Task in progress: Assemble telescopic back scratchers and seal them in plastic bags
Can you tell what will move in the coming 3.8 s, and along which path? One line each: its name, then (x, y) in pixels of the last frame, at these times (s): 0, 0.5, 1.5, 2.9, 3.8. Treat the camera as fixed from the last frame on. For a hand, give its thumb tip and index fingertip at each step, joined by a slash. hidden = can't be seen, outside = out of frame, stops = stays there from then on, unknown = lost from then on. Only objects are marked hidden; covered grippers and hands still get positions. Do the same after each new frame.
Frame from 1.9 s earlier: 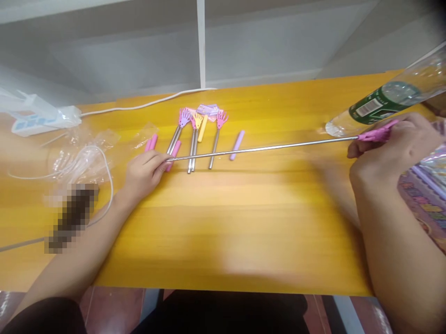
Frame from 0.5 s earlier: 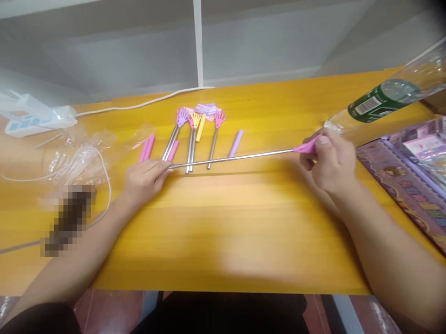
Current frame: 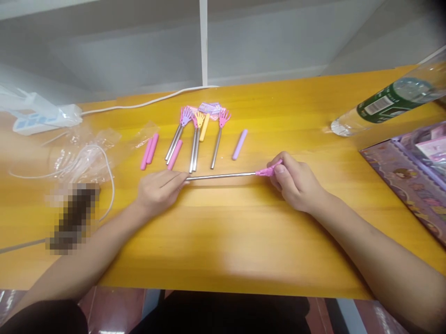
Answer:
pink telescopic back scratcher: (217, 175) (213, 183) (206, 197) (206, 201) (249, 165)
left hand: (185, 180)/(189, 177) (189, 186)/(195, 183) (199, 198)/(202, 193) (203, 204)/(202, 198) (185, 178)/(187, 175)
right hand: (273, 166)/(272, 173) (257, 180)/(258, 182) (232, 202)/(241, 205) (229, 210)/(244, 213) (348, 136)/(354, 157)

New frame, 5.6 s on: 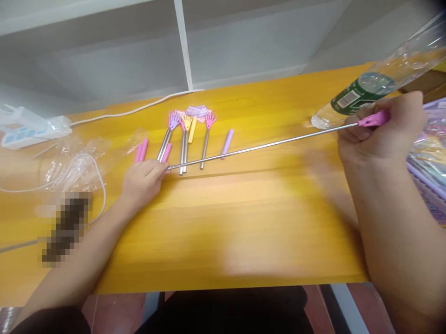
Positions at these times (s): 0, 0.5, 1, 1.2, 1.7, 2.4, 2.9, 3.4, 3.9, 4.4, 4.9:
pink telescopic back scratcher: (259, 147) (252, 150) (224, 162) (226, 161) (217, 169) (204, 221) (202, 209) (203, 210) (203, 211) (201, 184) (232, 157)
left hand: (164, 169)/(166, 168) (164, 172)/(166, 168) (168, 176)/(171, 174) (170, 178)/(173, 176) (175, 181)/(178, 178) (197, 217)/(202, 211) (196, 210)/(199, 207) (199, 212)/(199, 207) (196, 211)/(198, 205) (183, 189)/(183, 188) (172, 176)/(173, 175)
right hand: (374, 102)/(386, 116) (358, 113)/(368, 128) unknown

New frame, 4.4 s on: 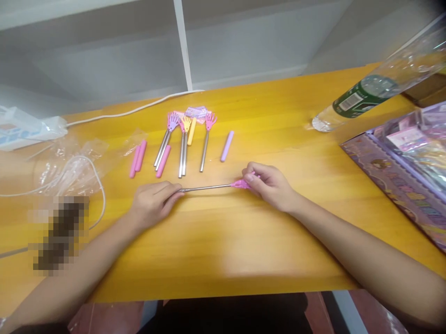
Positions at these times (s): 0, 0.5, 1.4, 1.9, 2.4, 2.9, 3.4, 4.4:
pink telescopic back scratcher: (201, 188) (233, 161) (237, 151) (236, 154) (218, 168) (206, 180) (202, 198) (199, 209)
left hand: (182, 193)/(182, 192) (171, 179)/(172, 178) (163, 173)/(164, 170) (167, 176)/(169, 174) (173, 183)/(176, 179) (179, 189)/(182, 186) (185, 199)/(189, 197) (194, 212)/(197, 207)
right hand: (244, 175)/(254, 185) (310, 120)/(323, 138) (346, 111)/(342, 125) (337, 118)/(334, 127) (296, 132)/(292, 148) (256, 165)/(259, 170) (237, 194)/(242, 190) (229, 212)/(238, 212)

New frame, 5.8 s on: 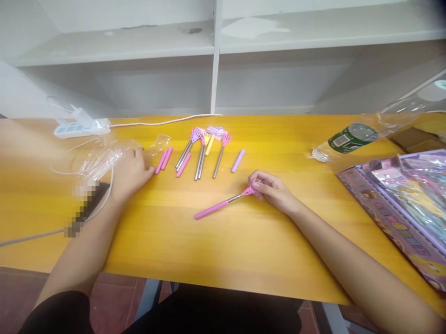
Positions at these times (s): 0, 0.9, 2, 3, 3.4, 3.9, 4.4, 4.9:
pink telescopic back scratcher: (226, 202) (221, 215) (242, 205) (246, 222) (247, 220) (243, 200) stops
clear plastic bag: (145, 155) (180, 159) (191, 155) (204, 150) (206, 150) (200, 152) (197, 159) (195, 148)
left hand: (151, 166)/(143, 149) (171, 142)/(203, 152) (225, 193)/(221, 182) (226, 191)/(222, 182) (224, 186)/(219, 183) (223, 186)/(220, 182) (226, 190)/(225, 194) (219, 182)/(219, 180)
right hand: (250, 183)/(252, 187) (241, 178)/(240, 191) (251, 177)/(249, 176) (232, 199)/(247, 199) (231, 201)/(236, 201) (236, 198)/(236, 194) (238, 196)/(247, 201) (233, 197)/(237, 199)

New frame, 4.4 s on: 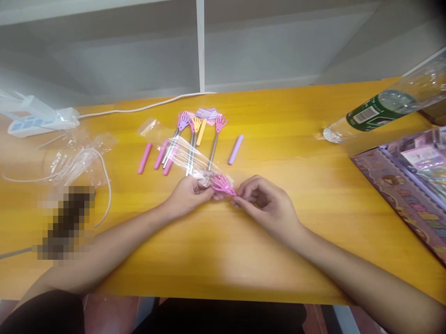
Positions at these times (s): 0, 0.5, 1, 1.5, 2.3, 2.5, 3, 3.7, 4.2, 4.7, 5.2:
pink telescopic back scratcher: (242, 201) (242, 204) (241, 206) (258, 207) (246, 205) (244, 206) (249, 207) (246, 207) (248, 207) (261, 205) (265, 187)
clear plastic bag: (183, 156) (178, 141) (204, 145) (202, 163) (221, 161) (222, 159) (222, 163) (212, 163) (216, 162) (215, 176) (194, 167)
left hand: (222, 190)/(221, 193) (213, 181)/(213, 176) (210, 177)/(214, 180) (217, 184)/(213, 188) (224, 201)/(223, 209) (225, 201)/(224, 210) (226, 200)/(227, 210) (227, 202)/(229, 206) (226, 202)/(227, 191) (220, 194)/(228, 175) (213, 187)/(211, 160)
right hand: (236, 199)/(248, 202) (231, 200)/(235, 199) (229, 202)/(231, 197) (235, 194)/(249, 200) (229, 200)/(235, 199) (231, 200)/(235, 203) (232, 200)/(239, 205) (235, 200)/(236, 203) (236, 200)/(233, 200) (243, 197)/(237, 195) (261, 186)/(249, 187)

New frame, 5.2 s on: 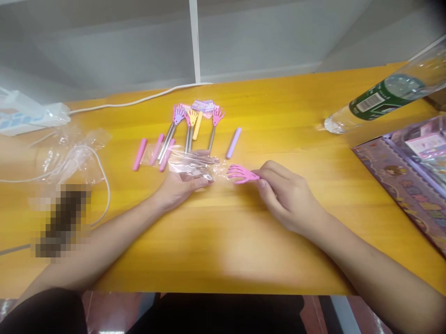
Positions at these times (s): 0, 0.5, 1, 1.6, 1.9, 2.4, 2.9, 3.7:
pink telescopic back scratcher: (263, 181) (257, 180) (254, 186) (246, 187) (239, 192) (236, 198) (234, 189) (213, 189)
clear plastic bag: (190, 162) (184, 165) (187, 169) (182, 165) (177, 171) (170, 177) (172, 166) (175, 162)
pink handle sleeve: (140, 154) (140, 154) (140, 154) (139, 154) (133, 152) (123, 150) (129, 152) (129, 152)
left hand: (210, 182)/(207, 154) (211, 181)/(207, 156) (215, 187)/(212, 162) (217, 189)/(213, 166) (219, 188)/(212, 170) (218, 194)/(214, 182) (216, 186)/(214, 185) (214, 183)/(210, 182)
right hand: (259, 180)/(247, 182) (253, 182)/(245, 179) (254, 189)/(242, 189) (243, 192)/(234, 194) (237, 196)/(222, 190) (234, 203)/(226, 209) (238, 197)/(235, 190) (230, 208)/(233, 206)

